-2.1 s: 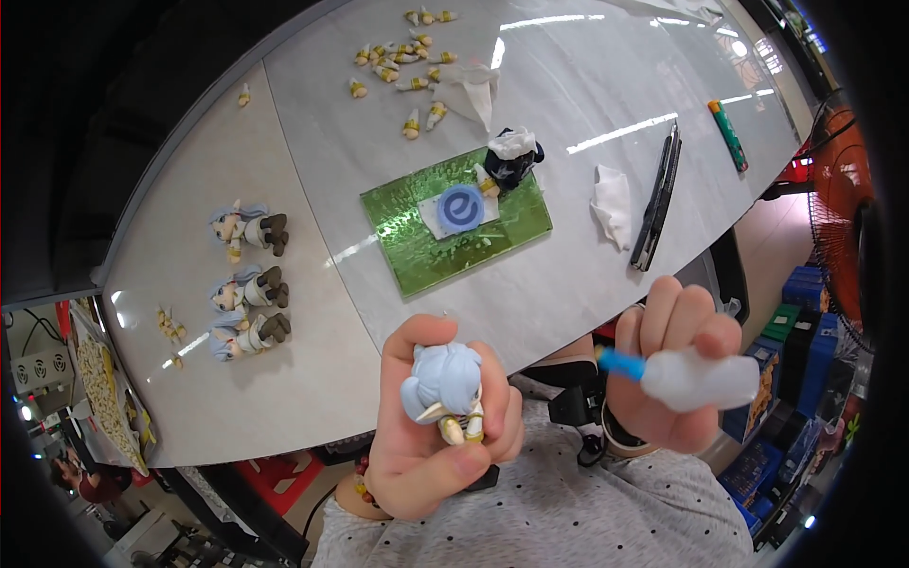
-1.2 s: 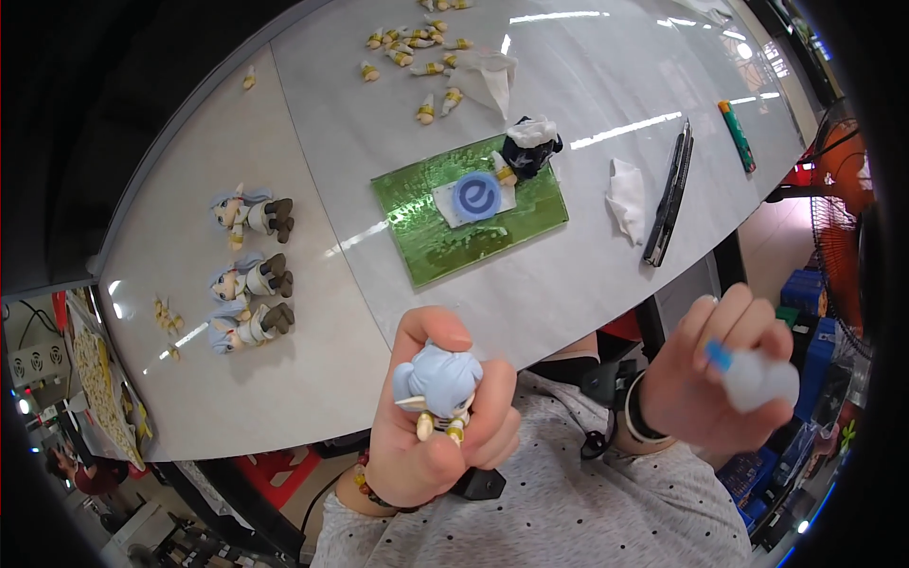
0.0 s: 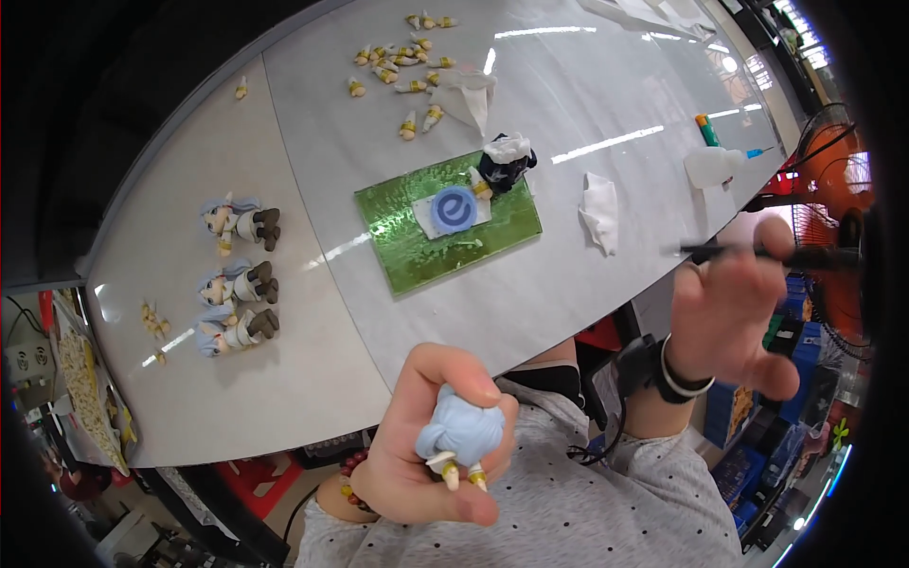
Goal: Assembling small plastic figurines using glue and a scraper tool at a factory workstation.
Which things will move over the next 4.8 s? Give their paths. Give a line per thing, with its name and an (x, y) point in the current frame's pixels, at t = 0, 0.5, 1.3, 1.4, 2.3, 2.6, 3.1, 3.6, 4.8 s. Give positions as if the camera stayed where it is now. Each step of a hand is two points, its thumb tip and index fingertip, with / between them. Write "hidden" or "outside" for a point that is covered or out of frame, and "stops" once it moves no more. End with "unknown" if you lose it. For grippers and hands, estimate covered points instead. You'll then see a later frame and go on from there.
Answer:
black utility knife: (774, 257) (658, 425) (654, 424) (658, 419) (661, 423) (656, 425) (652, 424) (647, 202) (634, 199)
blue-haired elf figurine: (462, 436) (478, 440) (508, 436) (509, 432) (513, 434) (515, 431) (513, 432) (485, 426) hidden
blue-haired elf figurine: (234, 334) (234, 334) (234, 334) (234, 334) (234, 334) (234, 334) (234, 334) (234, 334) (265, 385)
left hand: (484, 523)/(475, 386) (507, 523)/(492, 386) (541, 506)/(548, 398) (543, 505)/(547, 396) (526, 502)/(521, 381) (535, 491)/(528, 378) (530, 492)/(528, 382) (483, 487)/(490, 363) (290, 401)/(253, 369)
right hand: (792, 301)/(766, 251) (670, 487)/(654, 457) (578, 464)/(568, 448) (577, 463)/(570, 446) (578, 463)/(573, 443) (608, 472)/(604, 442) (612, 472)/(602, 433) (647, 182)/(647, 144) (611, 195)/(616, 190)

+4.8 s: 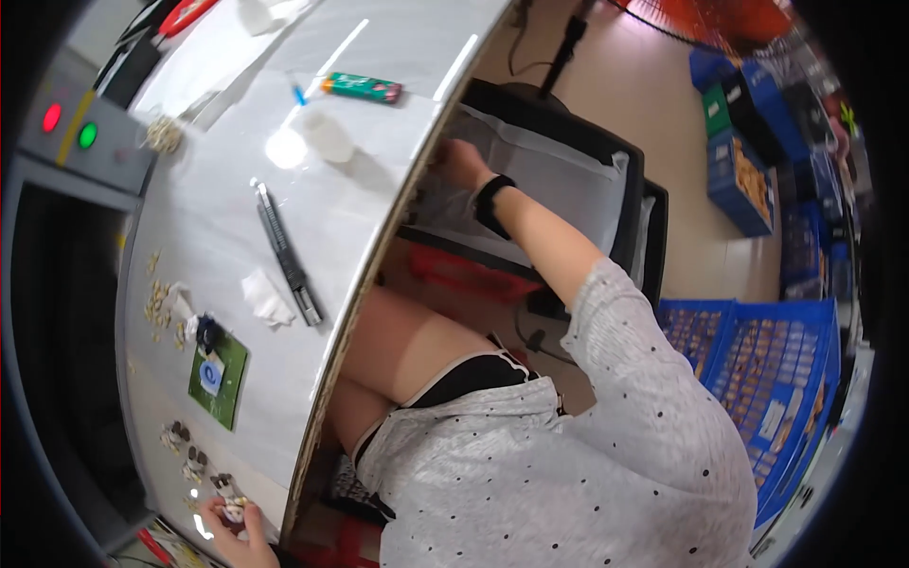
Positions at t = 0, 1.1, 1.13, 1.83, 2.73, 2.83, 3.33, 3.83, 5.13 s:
white glue bottle with blue nozzle: (325, 135) (313, 202) (310, 250) (289, 410) (309, 473) (310, 456) (359, 117) (322, 128) (322, 128)
black utility knife: (287, 256) (287, 256) (287, 256) (287, 256) (287, 256) (287, 256) (287, 256) (287, 256) (285, 462)
blue-haired elf figurine: (230, 506) (286, 482) (287, 481) (249, 470) (236, 472) (233, 472) (233, 481) (232, 488) (278, 489)
left hand: (251, 508)/(231, 500) (261, 510)/(279, 427) (267, 510)/(280, 426) (293, 510)/(235, 442) (269, 506)/(228, 444) (258, 509)/(229, 442) (246, 514)/(240, 451) (263, 531)/(236, 462) (342, 529)/(270, 466)
right hand: (429, 167)/(432, 158) (294, 190)/(306, 171) (289, 234)/(301, 208) (319, 459)/(268, 385) (347, 536)/(284, 458) (355, 519)/(275, 428) (341, 127)/(361, 79) (299, 236)/(275, 190) (312, 494)/(292, 479)

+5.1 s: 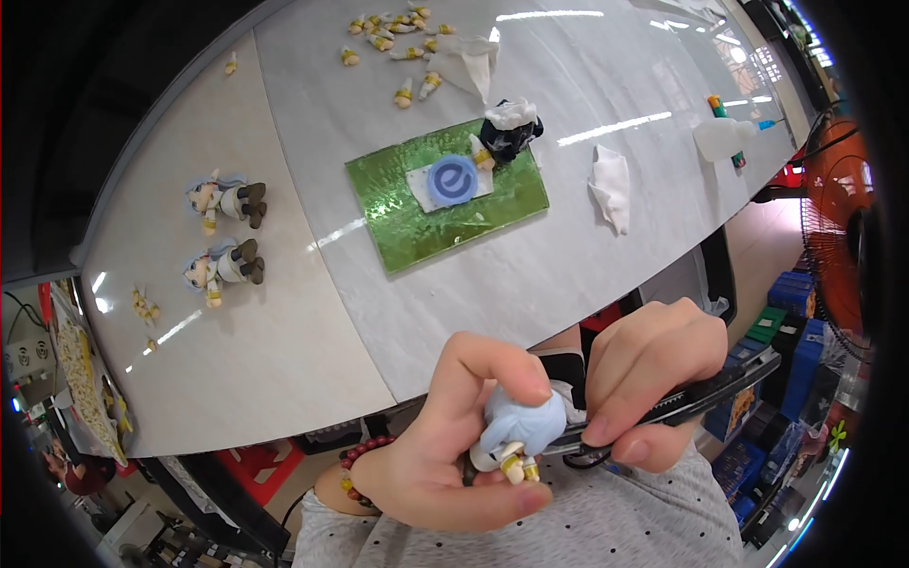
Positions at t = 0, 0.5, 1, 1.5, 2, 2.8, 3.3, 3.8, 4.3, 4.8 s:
black utility knife: (668, 408) (687, 422) (678, 419) (674, 429) (696, 436) (668, 452) (690, 195) (655, 159) stops
blue-haired elf figurine: (517, 430) (526, 440) (520, 436) (529, 439) (534, 445) (530, 442) (512, 426) (503, 459) (802, 293) hidden
blue-haired elf figurine: (223, 266) (223, 266) (223, 266) (223, 266) (223, 266) (223, 266) (223, 266) (223, 266) (223, 266) (219, 318)
left hand: (538, 500)/(531, 390) (520, 521)/(547, 397) (537, 497)/(543, 382) (547, 496)/(558, 390) (541, 512)/(568, 404) (543, 501)/(552, 385) (520, 502)/(511, 373) (535, 508)/(501, 395) (326, 399)/(250, 278) (239, 342)/(222, 299)
right hand: (602, 452)/(606, 428) (597, 472)/(593, 450) (612, 473)/(606, 442) (617, 472)/(609, 439) (608, 480)/(606, 456) (624, 493)/(620, 459) (683, 166)/(687, 140) (638, 364)/(648, 335) (793, 309)/(796, 279) (641, 183)/(643, 181)

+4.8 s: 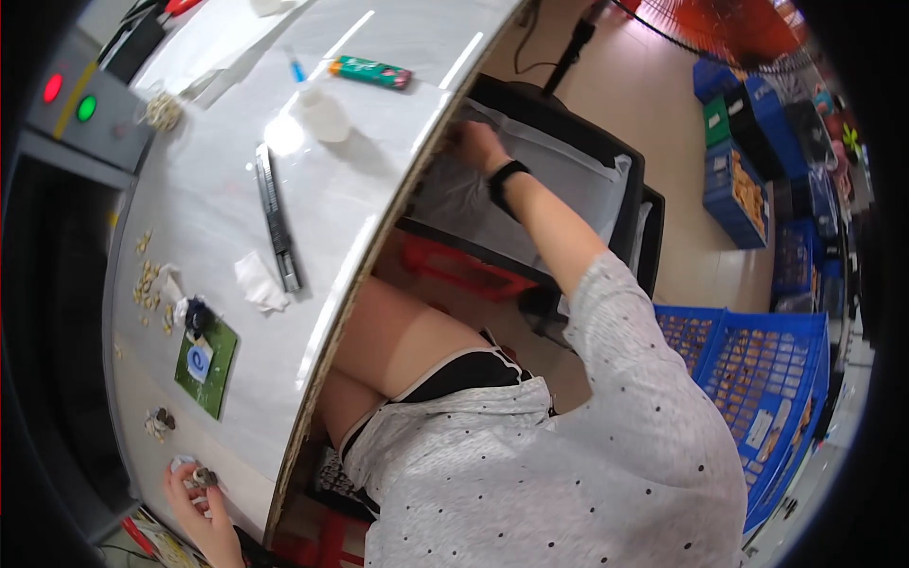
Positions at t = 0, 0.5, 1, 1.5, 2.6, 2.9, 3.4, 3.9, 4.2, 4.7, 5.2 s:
white glue bottle with blue nozzle: (322, 114) (322, 114) (323, 129) (262, 427) (247, 402) (260, 466) (252, 457) (245, 464) (241, 464) (260, 492) (309, 335)
blue-haired elf figurine: (193, 479) (230, 490) (291, 502) (250, 471) (218, 464) (217, 467) (210, 467) (221, 475) (222, 473) (230, 482) (198, 478)
left hand: (206, 486)/(190, 469) outside/(187, 566) (309, 533)/(301, 495) (292, 510)/(247, 435) (224, 505)/(204, 431) (248, 506)/(197, 445) (229, 512)/(198, 445) (268, 518)/(204, 457) (268, 512)/(204, 456) (263, 524)/(223, 454) (211, 527)/(196, 458)
right hand: (448, 144)/(452, 139) (456, 120)/(459, 111) (309, 152)/(324, 123) (279, 462)/(269, 447) (260, 436)/(247, 364) (306, 538)/(246, 445) (290, 528)/(246, 449) (273, 520)/(239, 447) (260, 514)/(237, 446) (289, 552)/(260, 475) (352, 333)/(269, 267)

